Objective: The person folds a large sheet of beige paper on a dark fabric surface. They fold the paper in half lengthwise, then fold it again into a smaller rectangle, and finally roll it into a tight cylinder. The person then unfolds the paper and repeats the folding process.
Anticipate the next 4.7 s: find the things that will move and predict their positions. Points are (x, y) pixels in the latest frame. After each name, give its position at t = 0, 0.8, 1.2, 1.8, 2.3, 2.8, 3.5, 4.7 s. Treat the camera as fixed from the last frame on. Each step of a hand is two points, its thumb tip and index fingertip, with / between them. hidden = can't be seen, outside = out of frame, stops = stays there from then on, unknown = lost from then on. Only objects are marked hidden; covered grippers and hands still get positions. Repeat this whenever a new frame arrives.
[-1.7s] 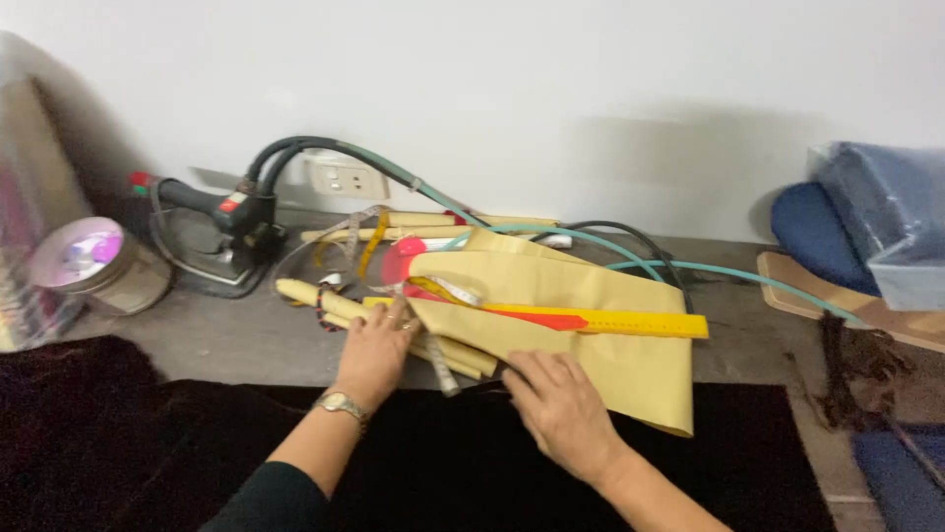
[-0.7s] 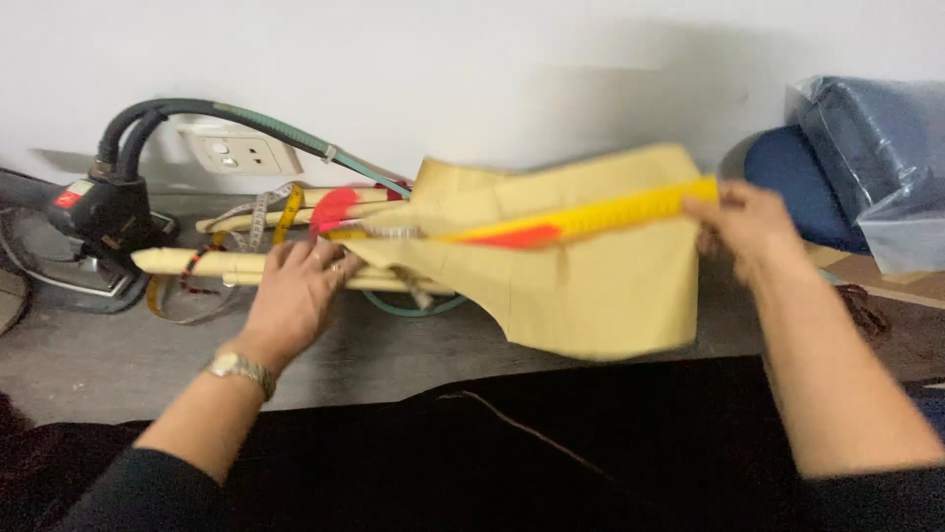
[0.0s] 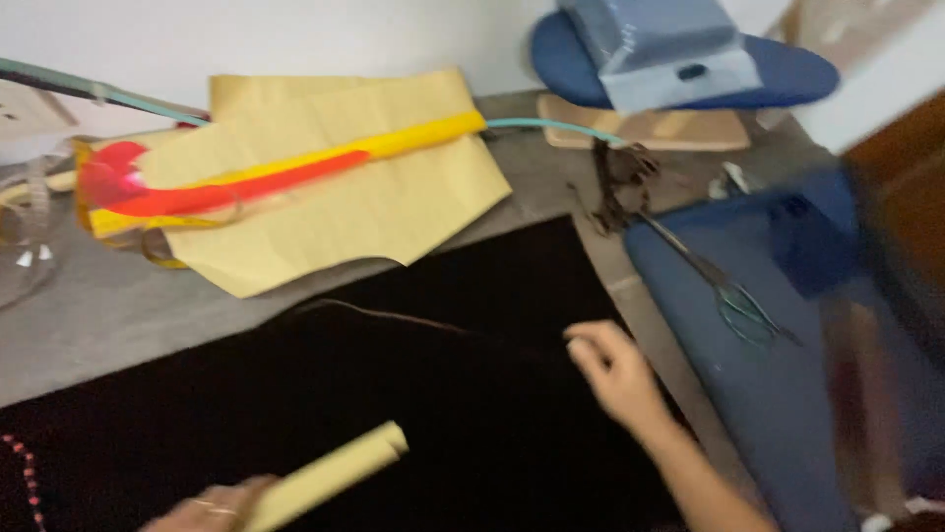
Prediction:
long beige paper pattern: (281, 502) (442, 501) outside outside outside outside outside outside
red and black striped cord: (28, 473) (28, 473) (28, 473) (28, 473) (61, 467) (184, 203) stops
left hand: outside/(276, 475) outside outside (148, 527)/(134, 528) (48, 467)/(27, 490) outside/(261, 494) outside outside
right hand: (576, 343)/(567, 336) outside outside outside outside outside (482, 528)/(482, 513) outside

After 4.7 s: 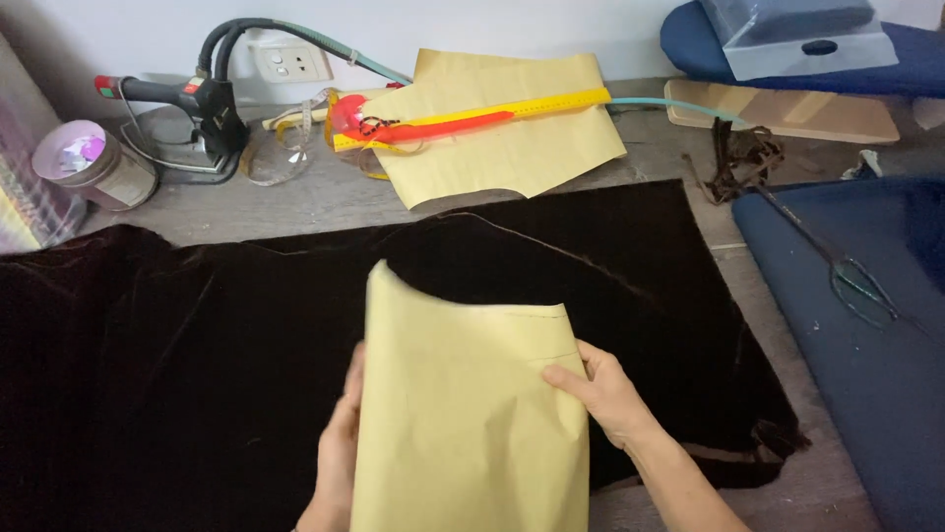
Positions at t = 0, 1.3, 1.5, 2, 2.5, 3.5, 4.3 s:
long beige paper pattern: (470, 417) (485, 289) (461, 336) (384, 354) (309, 353) (286, 296) (333, 327)
left hand: (364, 352)/(407, 342) (243, 347)/(258, 326) (217, 328)/(224, 316) (54, 351)/(56, 324) outside (207, 429)/(223, 397) (272, 444)/(250, 423)
right hand: (543, 370)/(536, 352) (920, 225)/(941, 235) (799, 283)/(804, 291) (746, 254)/(749, 260) (672, 187)/(677, 188) (338, 399)/(349, 398) (393, 422)/(404, 417)

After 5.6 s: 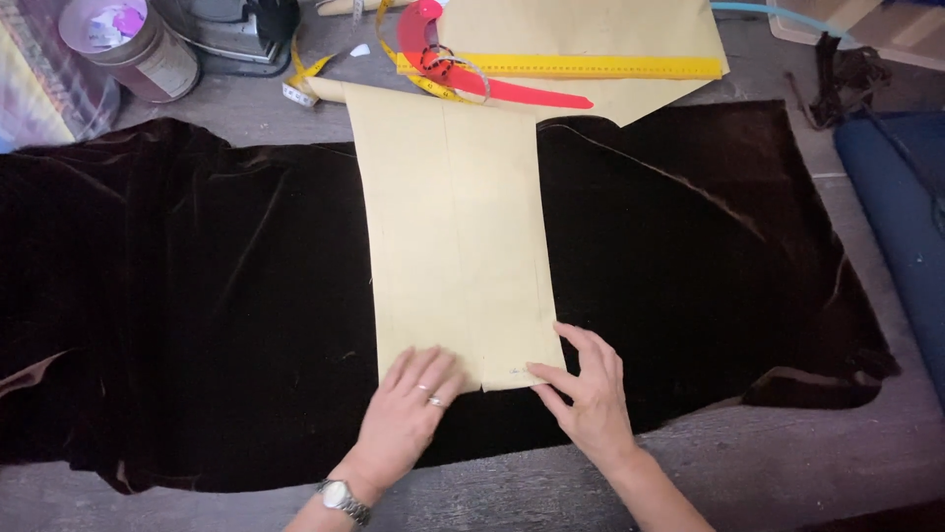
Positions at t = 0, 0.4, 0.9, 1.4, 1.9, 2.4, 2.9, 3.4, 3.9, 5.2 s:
left hand: (436, 398)/(463, 372) (457, 395)/(476, 371) (449, 399)/(479, 363) (464, 391)/(474, 385) (482, 382)/(473, 389) (479, 380)/(472, 391) (427, 405)/(438, 387) (440, 375)/(426, 383) (442, 373)/(430, 379) (417, 400)/(426, 399)
right hand: (535, 383)/(531, 367) (525, 382)/(513, 365) (529, 379)/(503, 364) (522, 382)/(512, 377) (530, 388)/(534, 393) (504, 388)/(507, 372) (484, 382)/(488, 386) (482, 381)/(485, 388) (470, 386)/(477, 392) (471, 388)/(475, 391)

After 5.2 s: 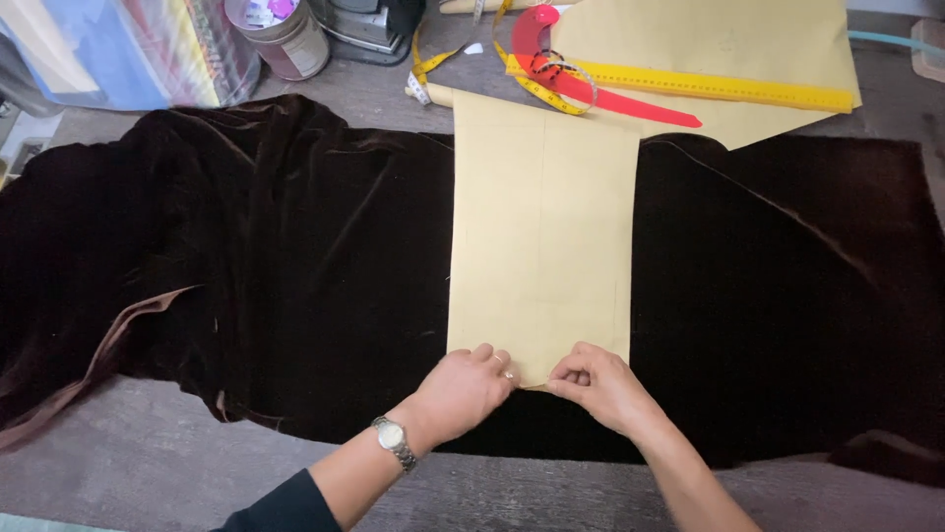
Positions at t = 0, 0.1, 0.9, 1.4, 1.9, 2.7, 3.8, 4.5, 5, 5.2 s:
left hand: (491, 386)/(500, 387) (512, 386)/(495, 387) (489, 385)/(484, 381) (464, 384)/(456, 385) (531, 379)/(512, 386) (534, 388)/(525, 383) (556, 374)/(546, 383) (518, 405)/(517, 387) (524, 349)/(523, 347) (530, 341)/(522, 340)
right hand: (548, 385)/(550, 388) (548, 386)/(553, 391) (550, 392)/(546, 393) (548, 393)/(546, 394) (540, 389)/(547, 393) (566, 382)/(573, 390) (582, 385)/(584, 363) (569, 383)/(564, 377) (566, 379)/(565, 374) (564, 379)/(552, 367)

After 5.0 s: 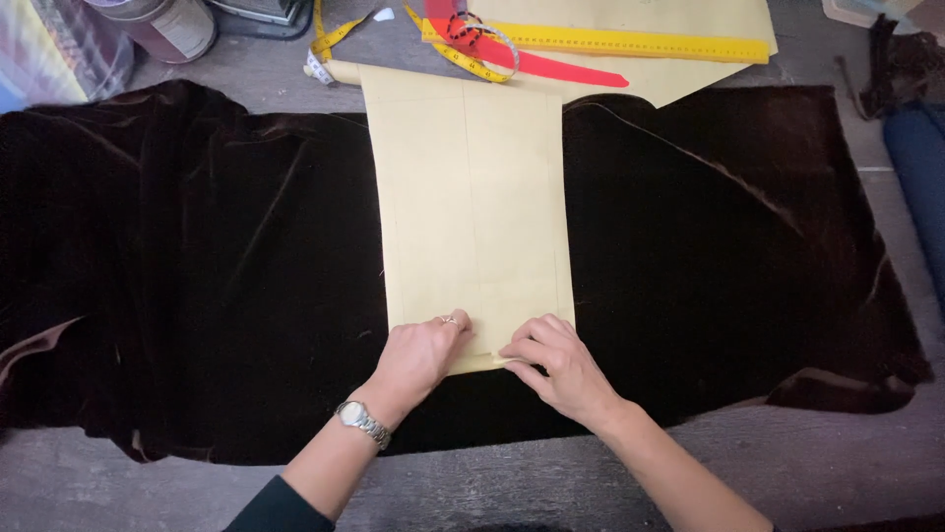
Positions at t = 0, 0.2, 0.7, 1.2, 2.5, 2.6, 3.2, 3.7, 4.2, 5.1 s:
long beige paper pattern: (471, 222) (471, 223) (472, 224) (472, 222) (474, 210) (472, 210) (470, 202) (471, 199) (472, 189) (470, 223)
left hand: (462, 339)/(461, 336) (467, 330)/(459, 329) (478, 357)/(465, 352) (454, 363)/(469, 350) (474, 351)/(463, 341) (474, 348)/(463, 340) (470, 322)/(469, 316) (476, 339)/(472, 312) (484, 306)/(471, 286) (475, 328)/(458, 274)
right hand: (506, 365)/(504, 360) (503, 366)/(489, 356) (500, 370)/(493, 370) (509, 367)/(504, 357) (526, 354)/(524, 336) (529, 355)/(523, 332) (541, 327)/(533, 319) (519, 321)/(509, 306) (507, 306)/(511, 284) (503, 329)/(539, 314)

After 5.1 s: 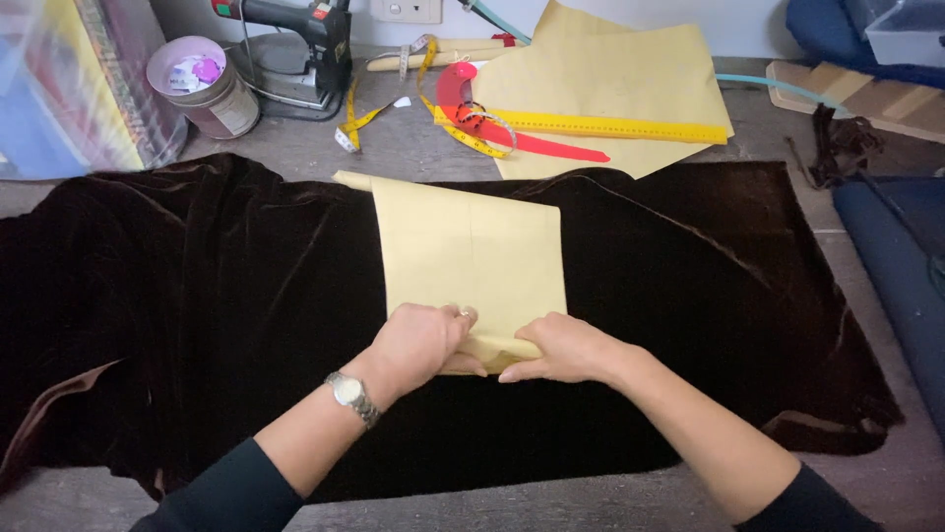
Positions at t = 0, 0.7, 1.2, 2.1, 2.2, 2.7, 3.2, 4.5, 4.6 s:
long beige paper pattern: (472, 281) (478, 299) (474, 292) (468, 312) (463, 319) (477, 308) (465, 312) (471, 329) (474, 326)
left hand: (477, 374)/(462, 325) (490, 392)/(476, 335) (498, 358)/(453, 374) (500, 387)/(464, 370) (495, 374)/(460, 383) (482, 393)/(455, 367) (499, 409)/(455, 370) (482, 370)/(446, 358) (479, 356)/(455, 346)
right hand: (502, 375)/(534, 361) (511, 369)/(543, 377) (513, 386)/(541, 362) (505, 406)/(542, 372) (505, 394)/(529, 372) (508, 390)/(544, 377) (517, 390)/(536, 360) (511, 374)/(533, 347) (517, 349)/(548, 352)

